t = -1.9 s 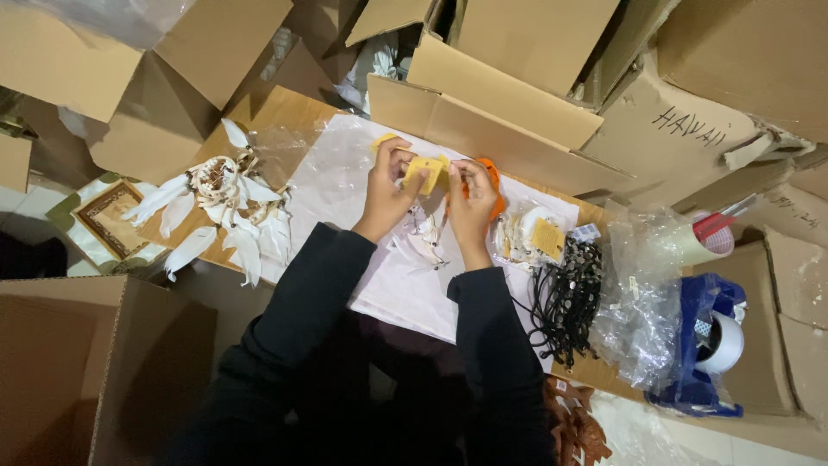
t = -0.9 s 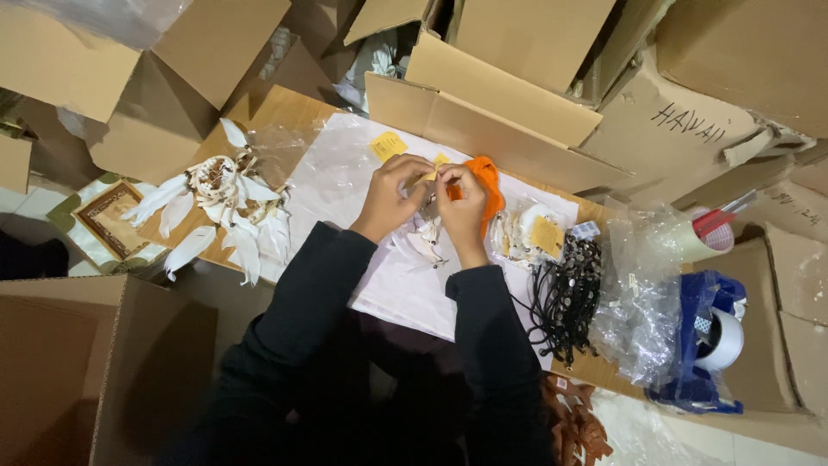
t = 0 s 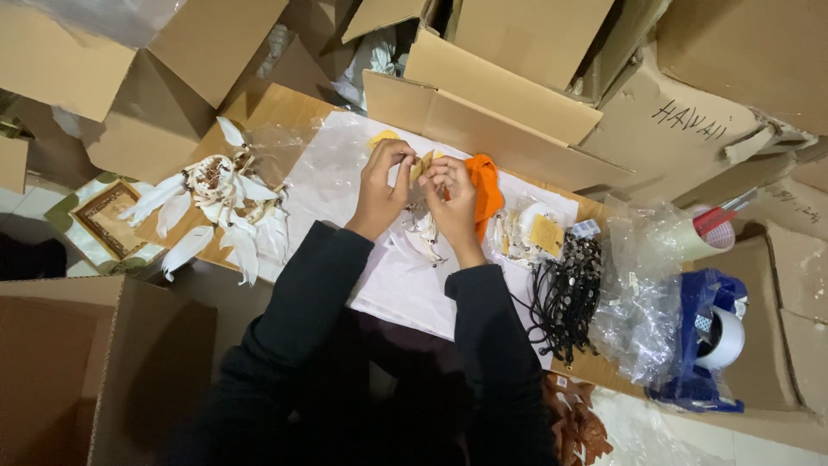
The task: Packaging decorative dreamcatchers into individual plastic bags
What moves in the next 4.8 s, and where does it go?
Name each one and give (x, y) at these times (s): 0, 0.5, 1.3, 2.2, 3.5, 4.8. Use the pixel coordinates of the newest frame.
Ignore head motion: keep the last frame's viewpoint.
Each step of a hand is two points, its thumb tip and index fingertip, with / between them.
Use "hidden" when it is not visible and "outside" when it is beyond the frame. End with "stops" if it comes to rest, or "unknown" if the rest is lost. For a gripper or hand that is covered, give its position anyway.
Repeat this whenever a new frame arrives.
yellow folded paper tag: (422, 168) (433, 168) (426, 174) (439, 168) (443, 168) (470, 183)
white feathered dreamcatcher: (423, 236) (423, 236) (423, 236) (423, 231) (448, 171) (442, 174)
left hand: (408, 156)/(412, 153) (400, 152)/(403, 153) (419, 162)/(420, 160) (411, 209)/(413, 200) (448, 131)/(451, 114) (457, 168)/(459, 155)
right hand: (423, 176)/(437, 160) (444, 171)/(461, 154) (426, 171)/(425, 167) (458, 163)/(457, 160) (486, 163)/(489, 156) (462, 165)/(472, 160)

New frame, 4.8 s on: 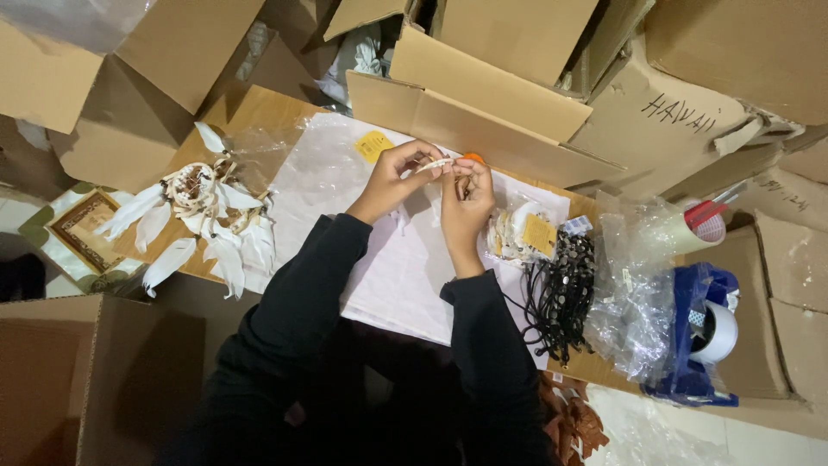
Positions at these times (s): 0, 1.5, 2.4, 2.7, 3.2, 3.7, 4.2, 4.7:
yellow folded paper tag: (458, 185) (441, 182) (421, 170) (421, 181) (424, 182) (432, 185) stops
white feathered dreamcatcher: (428, 177) (416, 183) (410, 207) stops
left hand: (444, 172)/(445, 158) (425, 155)/(426, 150) (420, 147)/(416, 135) (426, 148)/(418, 132) (418, 147)/(415, 126) (433, 165)/(425, 125) (437, 165)/(428, 128) (435, 176)/(424, 138)
right hand: (449, 167)/(459, 162) (426, 177)/(439, 166) (433, 182)/(442, 174) (430, 186)/(447, 168) (442, 170)/(459, 173) (450, 169)/(454, 165) (444, 168)/(448, 164) (424, 176)/(434, 162)

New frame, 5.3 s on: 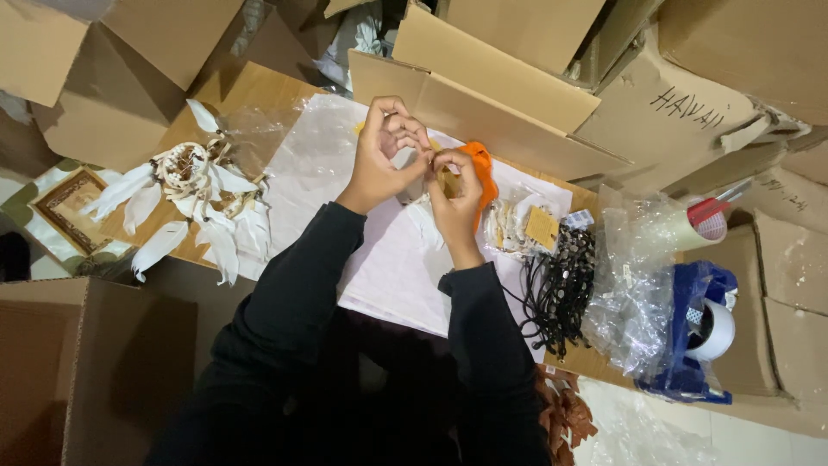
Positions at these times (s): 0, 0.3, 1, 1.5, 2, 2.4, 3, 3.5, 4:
yellow folded paper tag: (446, 179) (437, 180) (411, 183) (413, 175) (414, 177) (410, 177) (396, 190) (402, 198) (407, 197)
white feathered dreamcatcher: (417, 195) (412, 194) (416, 194) (413, 192) (415, 192) (413, 191) (403, 197) (398, 208) (398, 208)
left hand: (435, 155)/(408, 113) (435, 153)/(409, 111) (428, 141)/(404, 106) (415, 125)/(388, 98) (411, 121)/(384, 98) (394, 107)/(360, 97) (411, 118)/(389, 103) (424, 130)/(406, 111) (417, 126)/(399, 109)
right hand: (429, 173)/(436, 157) (427, 177)/(445, 149) (417, 173)/(425, 157) (416, 173)/(425, 155) (423, 164)/(425, 151) (417, 166)/(415, 154) (404, 175)/(405, 163) (415, 171)/(406, 180) (410, 176)/(412, 187)

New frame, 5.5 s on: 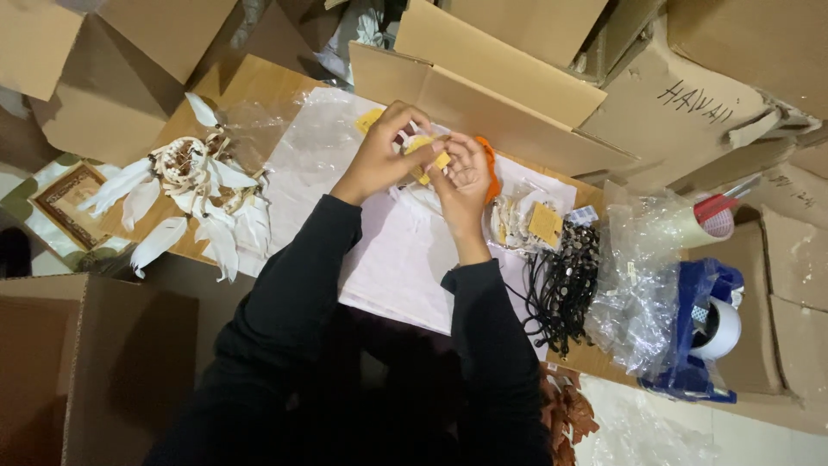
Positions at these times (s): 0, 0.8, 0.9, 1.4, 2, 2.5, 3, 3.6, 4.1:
yellow folded paper tag: (427, 157) (427, 166) (428, 167) (442, 177) (444, 169) (445, 163) (447, 166) stops
white feathered dreamcatcher: (418, 172) (423, 173) (424, 174) (425, 174) (434, 182) (442, 173) stops
left hand: (441, 148)/(431, 129) (443, 161)/(440, 138) (443, 161)/(442, 140) (442, 160)/(437, 151) (444, 176)/(446, 159) (456, 158)/(456, 146) (451, 158)/(450, 156) stops
right hand: (425, 162)/(457, 130) (450, 153)/(454, 141) (453, 150)/(460, 140) (456, 149)/(463, 143) (463, 146)/(470, 141) (467, 146)/(475, 140) (473, 146)/(479, 142) (474, 146)/(481, 141) (479, 152)/(483, 150)

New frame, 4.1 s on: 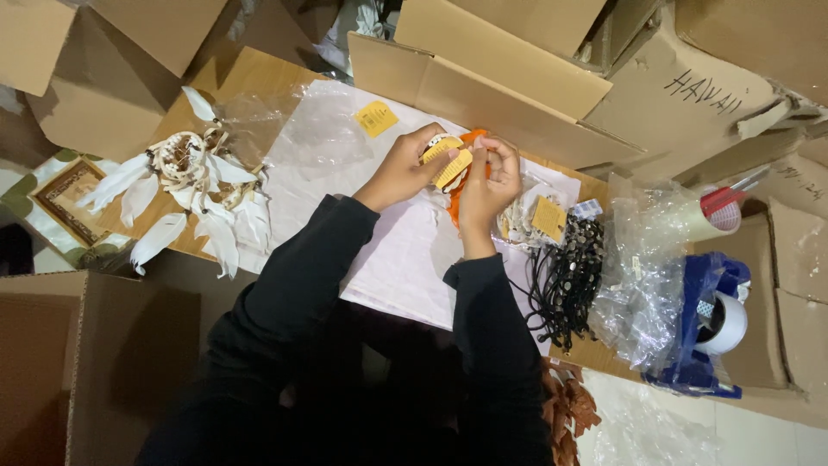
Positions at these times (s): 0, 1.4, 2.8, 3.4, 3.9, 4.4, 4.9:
yellow folded paper tag: (449, 163) (442, 151) (439, 125) (451, 117) (427, 111) (416, 106) (425, 114)
white feathered dreamcatcher: (442, 164) (435, 160) (434, 143) (438, 140) (431, 130) (429, 128) (435, 133)
left hand: (454, 153)/(452, 151) (445, 136)/(445, 139) (428, 121)/(421, 87) (458, 157)/(447, 122) (425, 120)/(431, 116) (415, 107)/(418, 109) (428, 118)/(429, 114)
right hand: (481, 145)/(485, 143) (460, 142)/(460, 131) (426, 153)/(432, 131) (429, 156)/(430, 148) (427, 154)/(443, 129) (438, 159)/(440, 146) (454, 141)/(465, 136)

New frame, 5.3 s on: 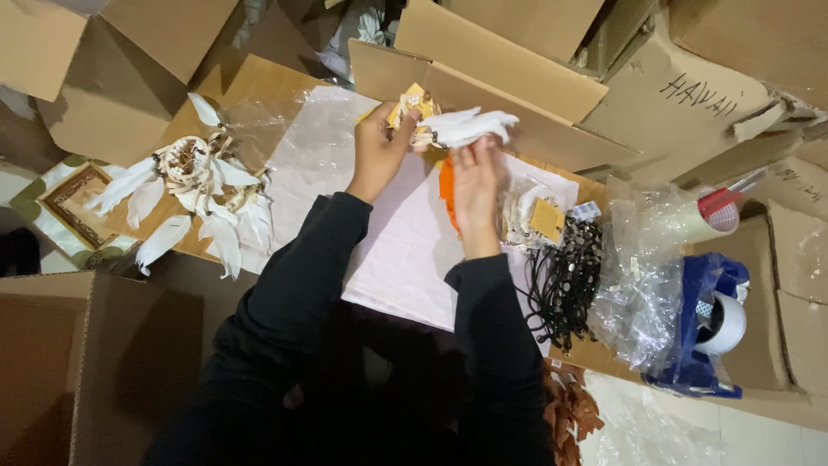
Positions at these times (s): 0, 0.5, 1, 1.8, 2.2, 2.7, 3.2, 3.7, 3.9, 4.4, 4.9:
yellow folded paper tag: (411, 107) (437, 126) (436, 134) (433, 135) (433, 139) (433, 137) (422, 144) (425, 149) (424, 146) (425, 136) (421, 134)
white feathered dreamcatcher: (439, 126) (455, 141) (455, 139) (452, 136) (450, 138) (450, 140) (434, 141) (432, 134) stops
left hand: (414, 112)/(415, 109) (436, 132)/(437, 128) (442, 148)/(447, 137) (440, 156)/(443, 138) (442, 167)/(442, 151) (445, 159)/(442, 155) (441, 162)/(439, 153) (438, 165)/(432, 160) (441, 166)/(437, 160) (443, 161)/(438, 156) (445, 153)/(439, 151)
right hand: (489, 136)/(488, 137) (458, 140)/(456, 144) (459, 147)/(461, 132) (460, 142)/(451, 138) (458, 145)/(457, 145) (462, 140)/(456, 149) (454, 155)/(438, 126) (444, 150)/(438, 120) (446, 150)/(443, 122) (447, 150)/(452, 121) (450, 149)/(440, 129)

